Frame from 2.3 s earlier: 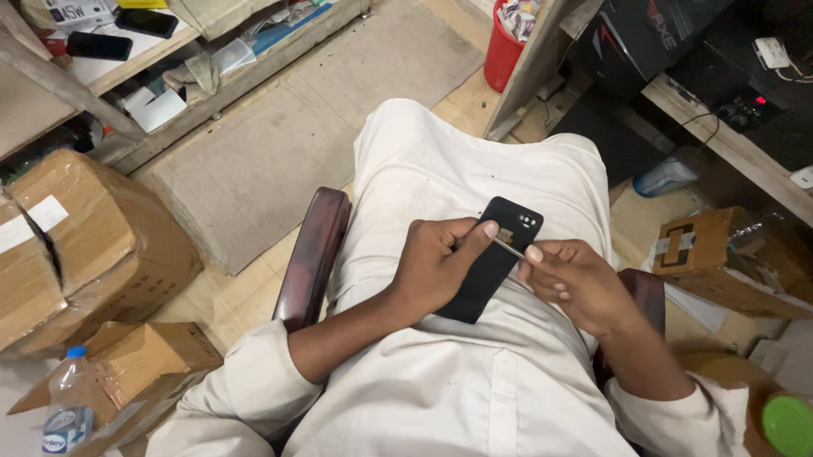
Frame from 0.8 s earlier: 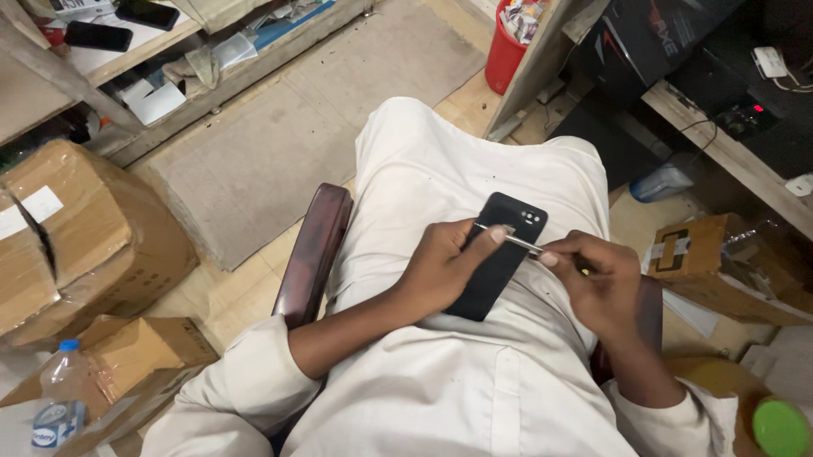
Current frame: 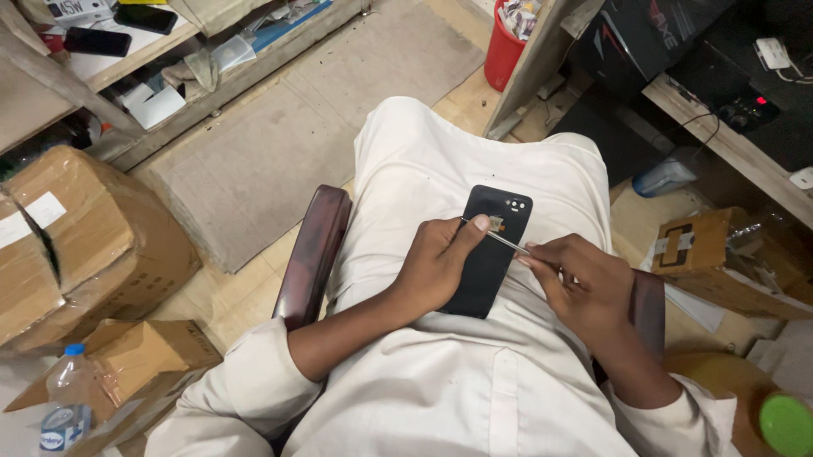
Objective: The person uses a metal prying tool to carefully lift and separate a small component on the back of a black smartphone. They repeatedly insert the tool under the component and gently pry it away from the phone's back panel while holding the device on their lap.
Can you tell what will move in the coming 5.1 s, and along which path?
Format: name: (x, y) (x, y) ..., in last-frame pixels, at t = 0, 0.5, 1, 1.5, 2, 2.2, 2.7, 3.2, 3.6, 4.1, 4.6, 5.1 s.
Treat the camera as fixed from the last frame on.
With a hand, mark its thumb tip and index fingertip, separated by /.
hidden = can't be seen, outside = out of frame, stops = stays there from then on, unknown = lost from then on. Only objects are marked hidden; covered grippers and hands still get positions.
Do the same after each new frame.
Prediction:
black smartphone back panel: (485, 251) (498, 263) (485, 252) (490, 256) (493, 258) (494, 260) (490, 252) (497, 262) (490, 255) (493, 256) (498, 258) (488, 254)
thin metal prying tool: (514, 246) (526, 262) (517, 245) (526, 248) (530, 248) (532, 251) (529, 238) (535, 254) (528, 239) (528, 246) (533, 247) (524, 245)
left hand: (484, 218)/(500, 240) (504, 233)/(489, 264) (486, 218)/(499, 235) (501, 223)/(486, 262) (507, 229)/(483, 272) (511, 228)/(489, 263) (487, 215)/(497, 233) (509, 238)/(494, 254) (498, 221)/(497, 243) (503, 232)/(507, 239) (509, 234)/(505, 249) (491, 222)/(500, 236)
right hand: (527, 261)/(534, 253) (545, 258)/(548, 283) (536, 255)/(539, 251) (539, 244)/(531, 264) (546, 248)/(541, 255) (545, 243)/(541, 268) (538, 249)/(544, 242) (550, 245)/(548, 270) (542, 245)/(546, 244) (542, 245)/(532, 258) (546, 248)/(542, 251) (540, 258)/(545, 249)

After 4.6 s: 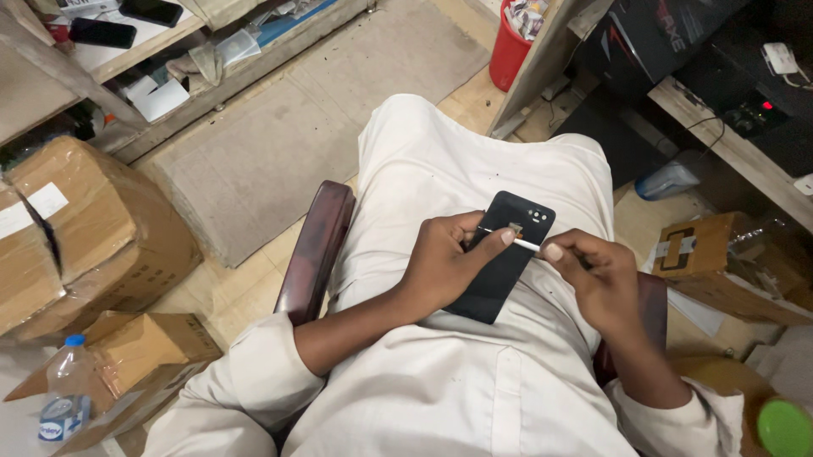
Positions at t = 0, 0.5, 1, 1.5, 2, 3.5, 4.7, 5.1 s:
thin metal prying tool: (535, 248) (526, 245) (517, 249) (521, 254) (523, 247) (522, 253) (522, 245) (520, 253)
left hand: (512, 233)/(507, 249) (493, 221)/(503, 235) (491, 218)/(473, 251) (494, 223)/(501, 240) (500, 224)/(507, 236) (502, 229)/(505, 244) stops
right hand: (548, 248)/(543, 252) (541, 258)/(547, 249) (530, 254)/(527, 258) (533, 259)/(531, 262) (533, 255)/(539, 252) (530, 257)/(532, 268) (532, 257)/(540, 256) (530, 247)/(527, 259)

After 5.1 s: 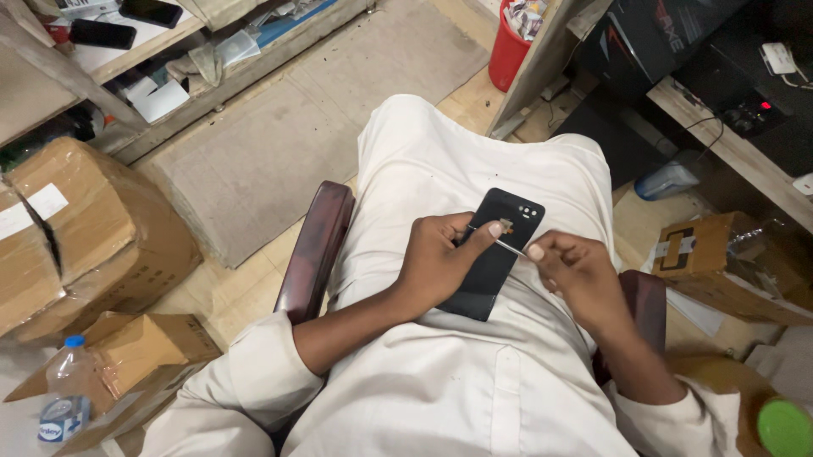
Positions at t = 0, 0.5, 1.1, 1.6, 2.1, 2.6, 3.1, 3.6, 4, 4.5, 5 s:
left hand: (499, 226)/(501, 241) (503, 233)/(502, 255) (498, 230)/(497, 254) (500, 226)/(496, 254) (494, 223)/(496, 246) (498, 229)/(494, 255) (501, 234)/(500, 259) (497, 226)/(488, 258) (498, 229)/(498, 250) (508, 238)/(501, 259) (502, 232)/(496, 260)
right hand: (530, 248)/(527, 259) (539, 253)/(534, 274) (529, 260)/(523, 270) (524, 259)/(527, 260) (530, 255)/(538, 252) (533, 253)/(530, 259) (534, 255)/(532, 285) (535, 253)/(536, 259) (529, 257)/(532, 244) (536, 252)/(531, 277) (537, 254)/(531, 268)

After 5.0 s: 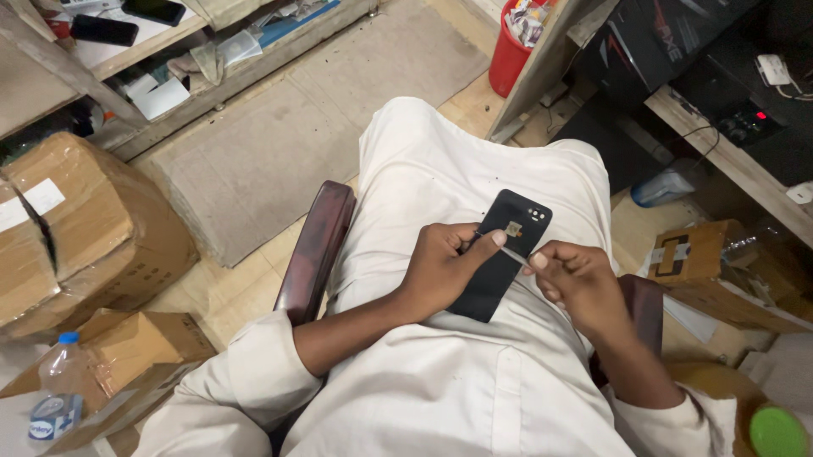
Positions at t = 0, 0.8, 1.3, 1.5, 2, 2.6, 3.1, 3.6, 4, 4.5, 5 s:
right hand: (535, 258)/(528, 272) (525, 262)/(520, 277) (530, 259)/(524, 262) (526, 257)/(521, 264) (529, 264)/(525, 265) (528, 265)/(527, 261) (523, 269)/(531, 262) (525, 264)/(525, 265) (531, 266)/(524, 266) (524, 270)/(532, 264) (520, 272)/(524, 260)

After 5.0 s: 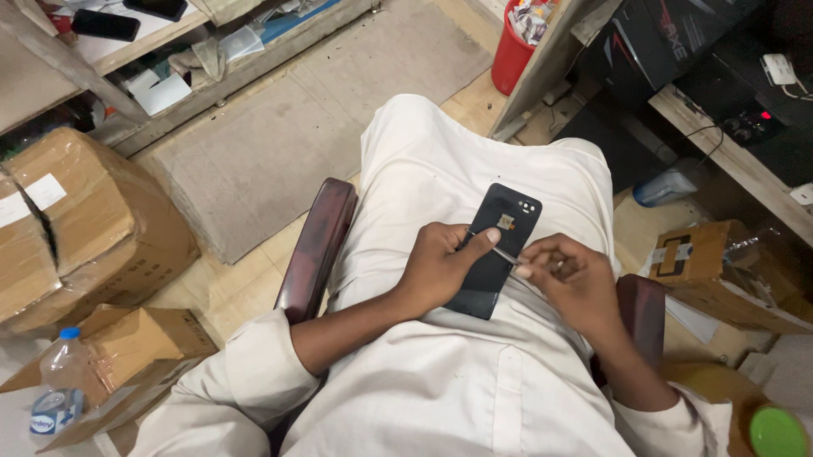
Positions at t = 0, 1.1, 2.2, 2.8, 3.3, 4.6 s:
left hand: (496, 234)/(484, 266) (501, 242)/(500, 267) (496, 231)/(498, 252) stops
right hand: (522, 271)/(526, 259) (526, 270)/(522, 287) (525, 272)/(525, 266) (523, 273)/(522, 270) (518, 279)/(523, 262) (514, 283)/(516, 270)

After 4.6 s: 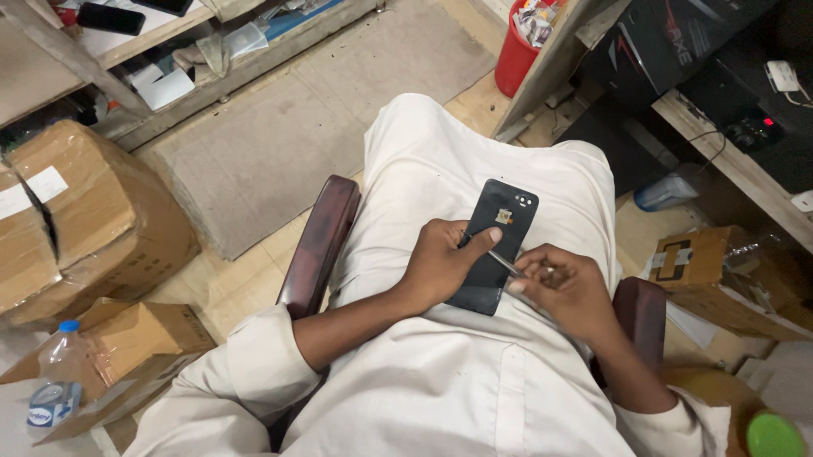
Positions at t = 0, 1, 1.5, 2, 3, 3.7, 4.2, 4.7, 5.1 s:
black smartphone back panel: (492, 248) (503, 256) (502, 256) (498, 254) (502, 256) (498, 253) (505, 257) (502, 252) (503, 249)
thin metal prying tool: (511, 268) (523, 268) (524, 266) (521, 265) (521, 278) stops
left hand: (498, 232)/(498, 253) (502, 246)/(496, 277) (505, 244)/(496, 277) (498, 239)/(490, 273) (506, 251)/(496, 275) stops
right hand: (515, 284)/(516, 271) (530, 275)/(525, 277) (533, 274)/(533, 271) (530, 277)/(537, 272) (530, 278)/(525, 294) (533, 270)/(526, 271) (531, 274)/(528, 298) (528, 280)/(525, 279) (525, 286)/(537, 274)

